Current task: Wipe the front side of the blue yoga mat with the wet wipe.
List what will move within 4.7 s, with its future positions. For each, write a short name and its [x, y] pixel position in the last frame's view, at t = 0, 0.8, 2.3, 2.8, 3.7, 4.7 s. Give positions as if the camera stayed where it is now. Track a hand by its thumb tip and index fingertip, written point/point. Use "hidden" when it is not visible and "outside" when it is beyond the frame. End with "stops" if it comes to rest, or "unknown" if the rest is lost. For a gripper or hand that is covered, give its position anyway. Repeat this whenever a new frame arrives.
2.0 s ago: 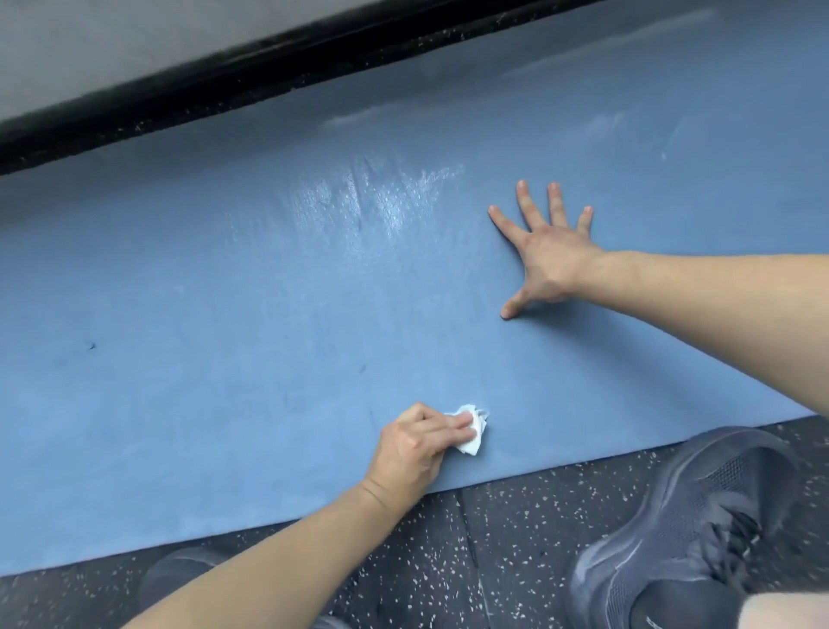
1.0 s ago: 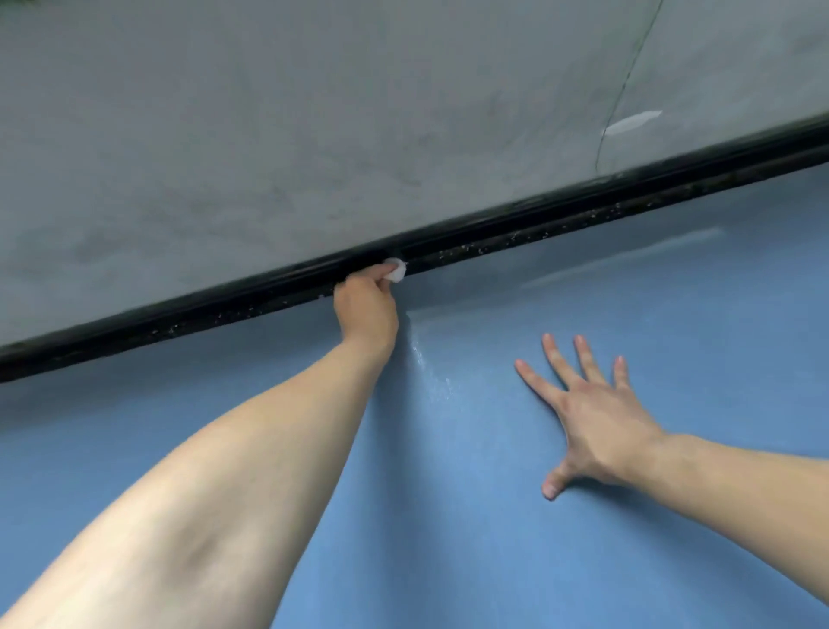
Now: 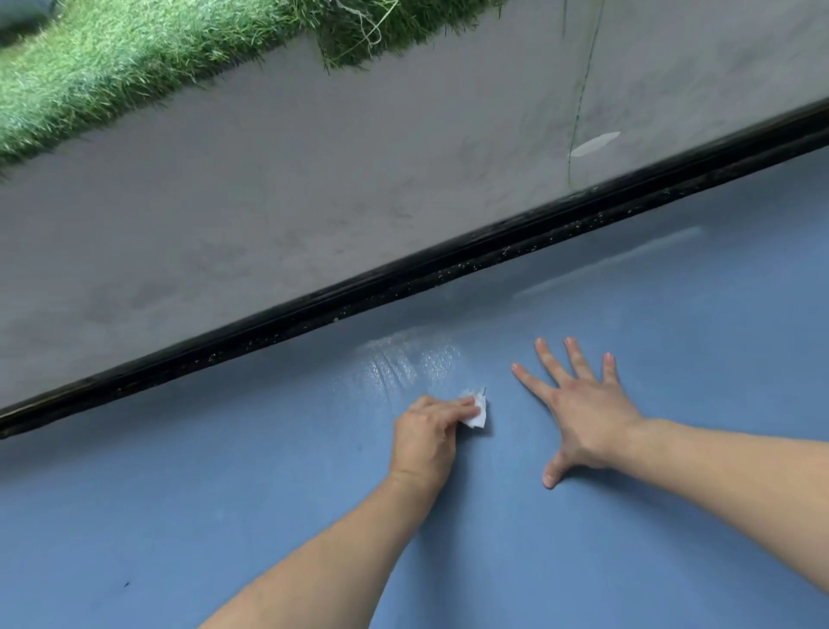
white wet wipe: [474, 410] [484, 436] [407, 301] [509, 409] [555, 500] outside
left hand: [452, 413]/[475, 409] [463, 452]/[482, 436] [411, 294]/[414, 296] [481, 422]/[503, 411] [532, 523]/[552, 506] outside
right hand: [538, 484]/[516, 353] [563, 576]/[529, 414] [600, 482]/[543, 342] [600, 475]/[546, 342] [675, 625]/[614, 475] [652, 560]/[599, 464]

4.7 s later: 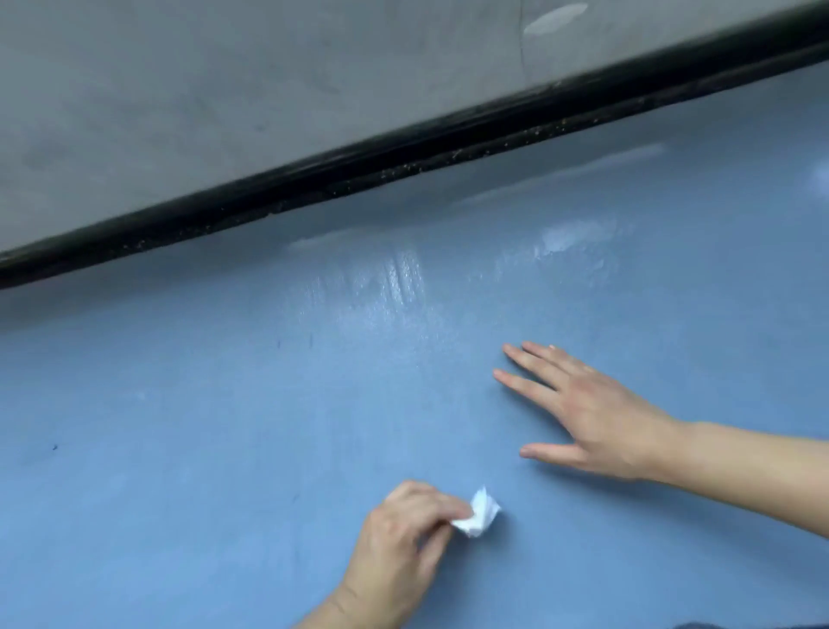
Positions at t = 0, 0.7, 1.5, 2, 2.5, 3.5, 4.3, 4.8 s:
white wet wipe: [478, 514] [459, 240] [501, 360] [518, 493] outside [504, 276] [535, 398] [581, 607]
left hand: [451, 518]/[468, 516] [432, 246]/[451, 236] [472, 365]/[492, 359] [492, 488]/[519, 492] [521, 628]/outside [480, 277]/[495, 271] [508, 405]/[522, 394] [566, 608]/[575, 613]
right hand: [520, 456]/[495, 372] [515, 332]/[515, 235] [523, 467]/[539, 331] [559, 624]/[532, 462] [581, 622]/[547, 532] [550, 327]/[546, 211] [574, 513]/[558, 368] outside/[572, 485]

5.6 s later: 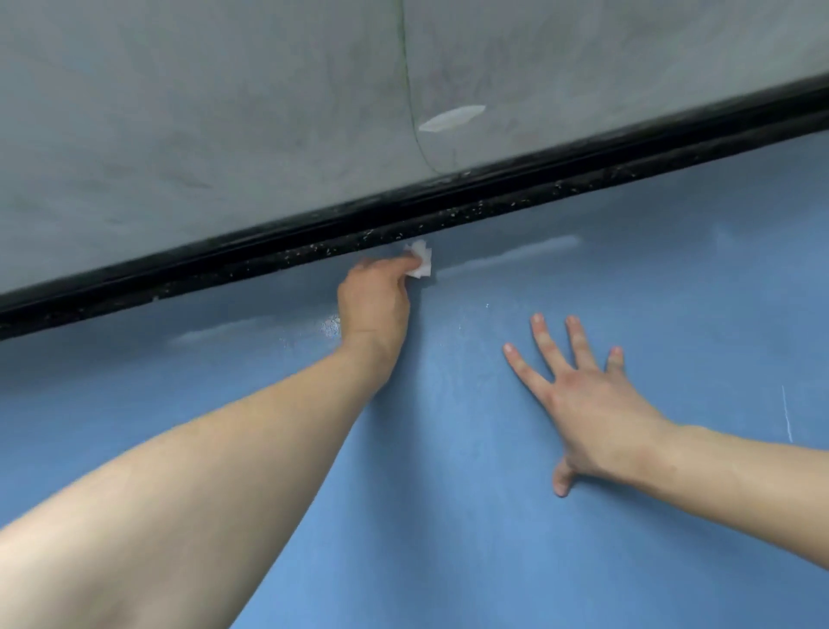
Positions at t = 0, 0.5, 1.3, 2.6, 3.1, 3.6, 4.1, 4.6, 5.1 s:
white wet wipe: [420, 259] [441, 330] [495, 468] [484, 239] [533, 392] [623, 627] outside [497, 228] [579, 374]
left hand: [393, 280]/[416, 261] [412, 350]/[436, 335] [471, 484]/[487, 470] [458, 251]/[478, 243] [505, 404]/[525, 395] outside outside [477, 237]/[492, 226] [550, 381]/[571, 374]
right hand: [553, 493]/[512, 335] [549, 500]/[505, 335] outside/[546, 479] [628, 581]/[631, 416] [627, 611]/[629, 432] outside/[630, 526] outside [715, 609]/[706, 436] [721, 617]/[717, 441]

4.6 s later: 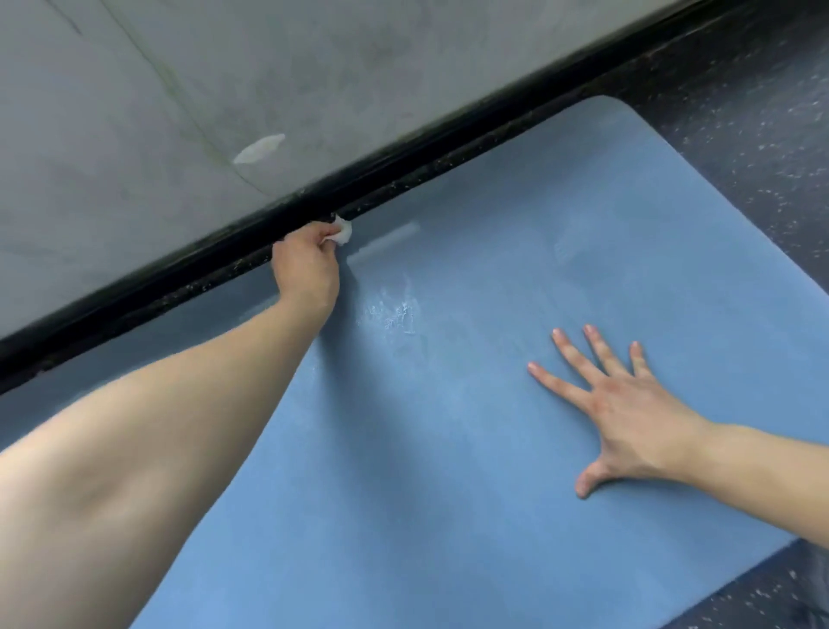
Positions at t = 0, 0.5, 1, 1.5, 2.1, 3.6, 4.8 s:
white wet wipe: [339, 231] [428, 333] [537, 501] outside [384, 299] [517, 380] [661, 481]
left hand: [323, 242]/[336, 230] [406, 346]/[422, 335] [514, 517]/[538, 505] outside [364, 312]/[376, 304] [491, 389]/[506, 369] [643, 500]/[659, 489]
right hand: [571, 495]/[535, 356] [571, 498]/[538, 355] [649, 584]/[565, 418] [646, 580]/[566, 418] [575, 504]/[536, 365] [632, 344]/[562, 235] [735, 508]/[643, 384]

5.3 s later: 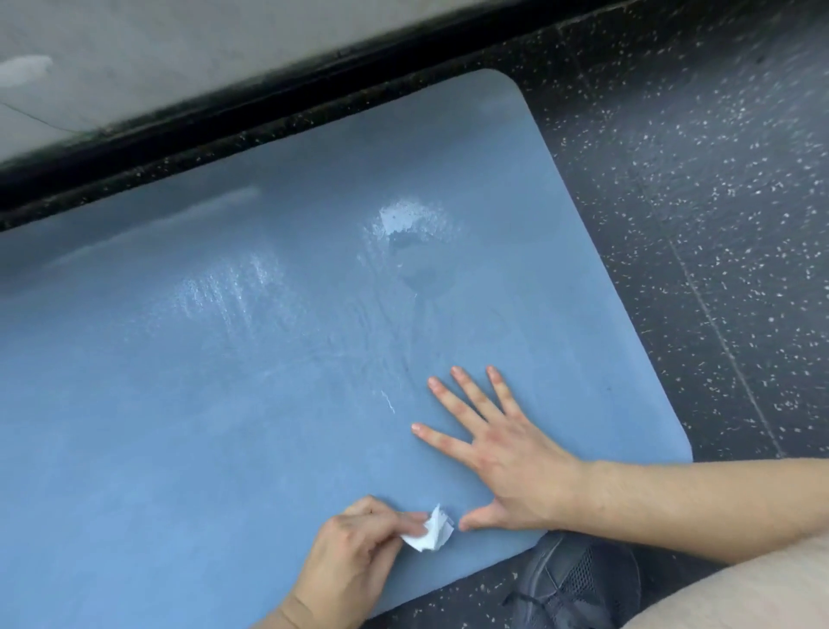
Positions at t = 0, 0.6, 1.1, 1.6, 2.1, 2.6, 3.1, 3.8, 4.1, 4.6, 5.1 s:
white wet wipe: [431, 529] [323, 177] [388, 333] [397, 384] [408, 413] [454, 513] [272, 132] [403, 265] [389, 254] [439, 377] [442, 391]
left hand: [400, 527]/[423, 526] [301, 190]/[313, 181] [366, 345]/[385, 336] [372, 397]/[390, 386] [385, 431]/[400, 416] [429, 511]/[447, 509] [267, 131]/[268, 132] [378, 277]/[391, 266] [370, 272]/[380, 258] [409, 385]/[426, 375] [416, 404]/[433, 386]
right hand: [464, 528]/[421, 422] [388, 339]/[387, 214] [383, 336]/[376, 229] [424, 436]/[401, 303] [459, 498]/[411, 365] [475, 529]/[422, 430] [404, 276]/[391, 147] [416, 293]/[385, 185] [432, 400]/[425, 261] [466, 433]/[435, 302] [501, 462]/[469, 328]

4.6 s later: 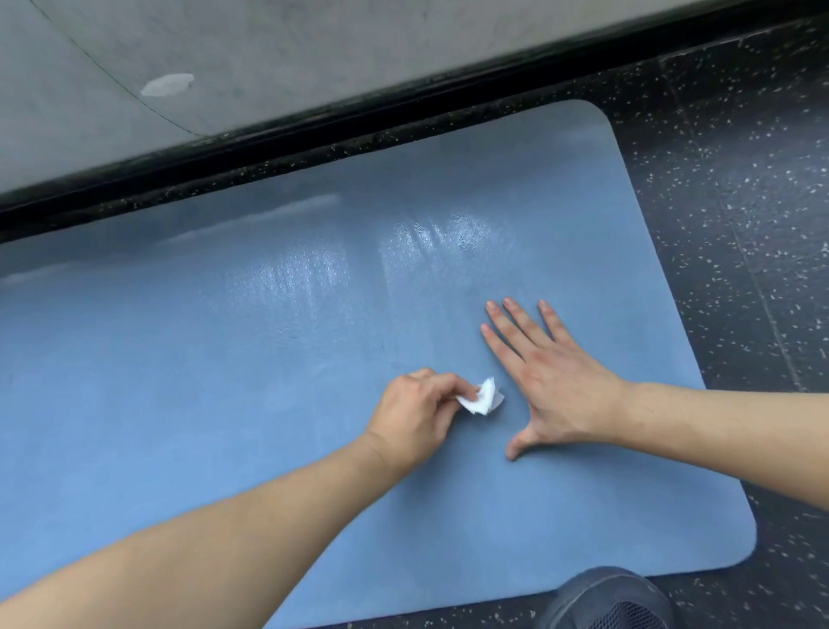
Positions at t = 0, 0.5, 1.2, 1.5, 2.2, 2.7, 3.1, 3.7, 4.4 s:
white wet wipe: [483, 398] [484, 413] [522, 542] [526, 544] [403, 158] [466, 291] [526, 458] [449, 260] [475, 224]
left hand: [453, 401]/[471, 394] [457, 421]/[476, 407] [499, 536]/[508, 545] [502, 532]/[514, 542] [386, 172]/[400, 159] [447, 296]/[458, 287] [502, 462]/[521, 453] [440, 271]/[443, 264] [452, 226]/[468, 220]
right hand: [503, 460]/[490, 323] [536, 497]/[520, 355] [551, 595]/[524, 435] [549, 572]/[520, 437] [488, 328]/[482, 203] [493, 345]/[490, 231] [526, 572]/[537, 410] [515, 363]/[519, 252] [514, 310]/[512, 183]

